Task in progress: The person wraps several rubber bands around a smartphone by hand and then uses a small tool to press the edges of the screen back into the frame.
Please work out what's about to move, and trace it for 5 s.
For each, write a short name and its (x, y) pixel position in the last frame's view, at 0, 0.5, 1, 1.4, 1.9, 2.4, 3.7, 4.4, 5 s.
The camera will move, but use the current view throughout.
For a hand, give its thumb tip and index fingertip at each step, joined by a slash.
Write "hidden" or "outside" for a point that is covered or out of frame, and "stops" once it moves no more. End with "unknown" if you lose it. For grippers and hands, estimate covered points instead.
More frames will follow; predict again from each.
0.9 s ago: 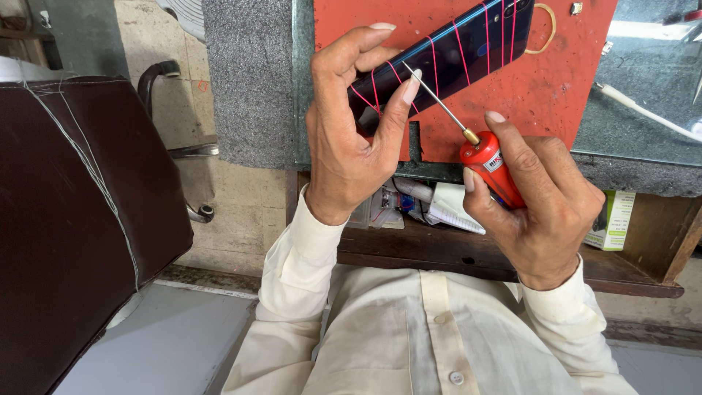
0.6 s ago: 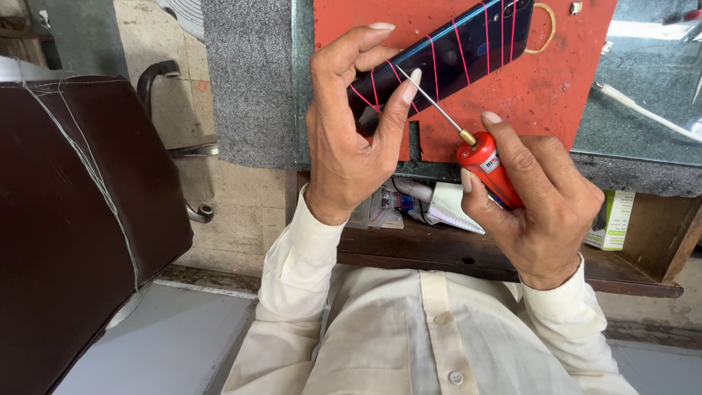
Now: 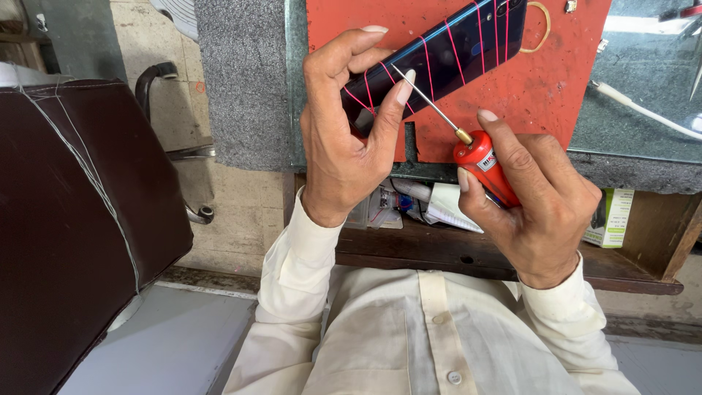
blue smartphone wrapped in pink rubber bands: (434, 61) (435, 59) (430, 54) (442, 69) (423, 41) (437, 48) (386, 51) (413, 73) (415, 73)
red rotary tool with metal rod: (487, 167) (488, 163) (526, 159) (600, 157) (540, 177) (525, 168) (583, 155) (550, 162) (550, 164)
left hand: (405, 82)/(365, 42) (404, 78)/(363, 43) (397, 65)/(336, 10) (439, 101)/(436, 36) (443, 77)/(406, 23) (445, 81)/(412, 40) (382, 44)/outside (425, 61)/outside (424, 66)/outside
right hand: (461, 169)/(488, 111) (462, 167)/(490, 109) (510, 152)/(540, 106) (617, 155)/(601, 111) (522, 172)/(551, 127) (502, 166)/(535, 117) (566, 151)/(592, 110) (521, 155)/(559, 109) (521, 157)/(558, 112)

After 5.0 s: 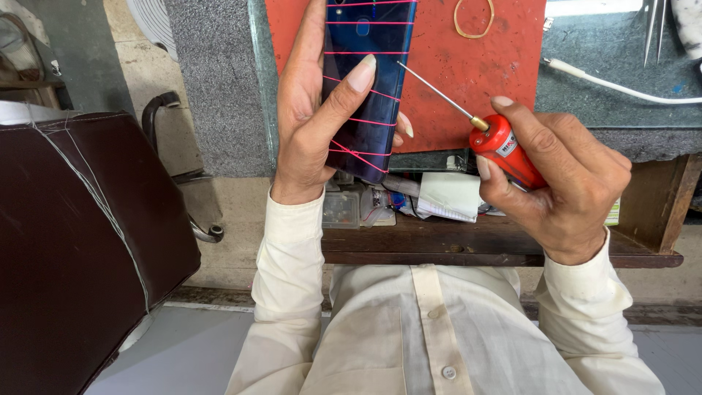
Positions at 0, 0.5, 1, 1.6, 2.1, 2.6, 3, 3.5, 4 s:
blue smartphone wrapped in pink rubber bands: (364, 79) (308, 46) (337, 37) (334, 34) (338, 32) (346, 41) (346, 45) (345, 48) (335, 43)
red rotary tool with metal rod: (506, 150) (569, 123) (555, 122) (552, 127) (548, 125) (549, 127) (550, 129) (554, 130) (595, 23)
left hand: (363, 71)/outside (231, 42)/outside (275, 16)/outside (250, 0)/outside (249, 14)/outside (247, 19)/(369, 5) (252, 23)/(373, 10) (256, 27)/(375, 11) (258, 24)/outside
right hand: (481, 147)/(503, 100) (553, 119)/(584, 77) (540, 115)/(576, 76) (537, 120)/(568, 84) (533, 118)/(563, 84) (531, 120)/(565, 83) (532, 120)/(566, 83) (538, 114)/(574, 73) (572, 50)/outside

